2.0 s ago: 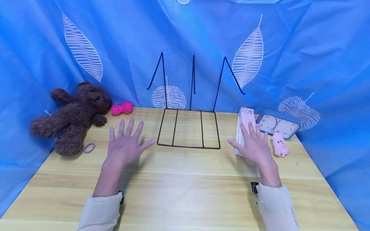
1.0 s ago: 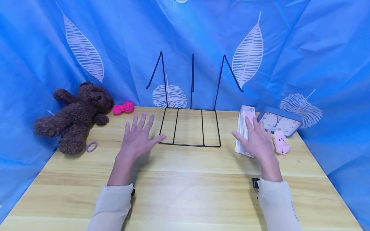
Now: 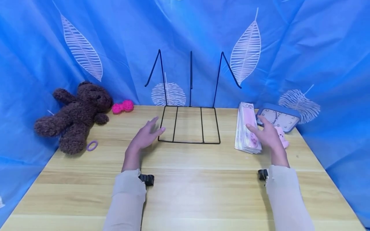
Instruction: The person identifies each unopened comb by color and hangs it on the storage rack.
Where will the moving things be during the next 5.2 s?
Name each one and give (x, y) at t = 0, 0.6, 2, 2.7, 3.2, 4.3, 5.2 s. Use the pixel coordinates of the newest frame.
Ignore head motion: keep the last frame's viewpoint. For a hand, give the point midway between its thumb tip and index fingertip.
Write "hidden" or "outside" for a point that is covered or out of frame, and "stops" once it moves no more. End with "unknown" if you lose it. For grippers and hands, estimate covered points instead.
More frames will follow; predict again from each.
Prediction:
pink comb in beige-topped package: (249, 124) (250, 125) (241, 114) (220, 114) (207, 115) (172, 114) (171, 110)
left hand: (160, 122) (164, 128) unknown
right hand: (255, 119) (253, 126) (253, 121) (234, 123) (223, 123) (195, 122) (193, 118)

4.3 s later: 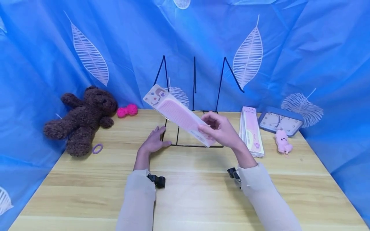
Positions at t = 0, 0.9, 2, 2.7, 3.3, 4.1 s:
pink comb in beige-topped package: (179, 116) (177, 111) (178, 89) (169, 89) stops
right hand: (199, 125) (196, 120) (188, 100) (191, 101) (223, 109) (255, 118)

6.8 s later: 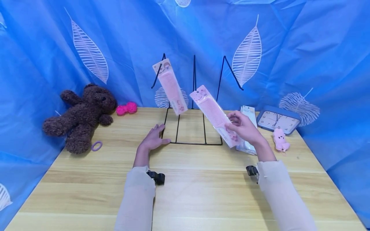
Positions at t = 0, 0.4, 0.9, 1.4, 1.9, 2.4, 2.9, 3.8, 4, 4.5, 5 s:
pink comb in pink-topped package: (216, 116) (201, 115) (185, 112) (176, 107) (178, 108) (180, 104) (177, 95) (162, 89) stops
right hand: (227, 122) (213, 121) (200, 119) (191, 115) (193, 115) (192, 112) (186, 103) (196, 104) (211, 107) (240, 113) (257, 119)

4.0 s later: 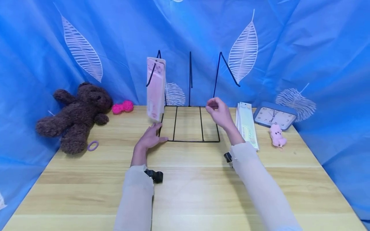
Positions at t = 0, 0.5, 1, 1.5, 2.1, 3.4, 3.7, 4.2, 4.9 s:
pale green packaged comb: (248, 125) (248, 125) (248, 125) (250, 126) (252, 124) (221, 108) (215, 106) (215, 105) (205, 92)
right hand: (207, 105) (237, 110) (254, 115) (255, 124) (257, 125) (235, 116) (231, 114) (231, 114) (214, 104)

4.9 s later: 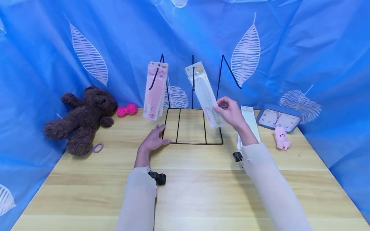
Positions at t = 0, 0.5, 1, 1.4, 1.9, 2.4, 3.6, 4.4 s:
pale green packaged comb: (205, 94) (192, 89) stops
pale green packaged comb: (250, 124) (250, 124) (250, 124) (250, 124) (250, 128) (252, 127) (231, 111) (220, 110)
right hand: (216, 106) (211, 103) (235, 112) (251, 119) (255, 126) (258, 127) (242, 115) (235, 117)

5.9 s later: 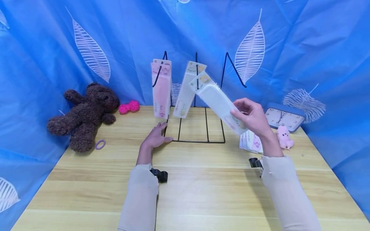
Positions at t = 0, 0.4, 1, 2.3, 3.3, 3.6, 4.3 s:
pale green packaged comb: (219, 103) (211, 95) (204, 91) (195, 90) stops
pink comb in white-topped package: (254, 140) (254, 140) (254, 140) (254, 140) (254, 129) (255, 127) (241, 116)
right hand: (232, 108) (221, 103) (212, 98) (258, 115) (260, 128) (260, 126) (252, 118)

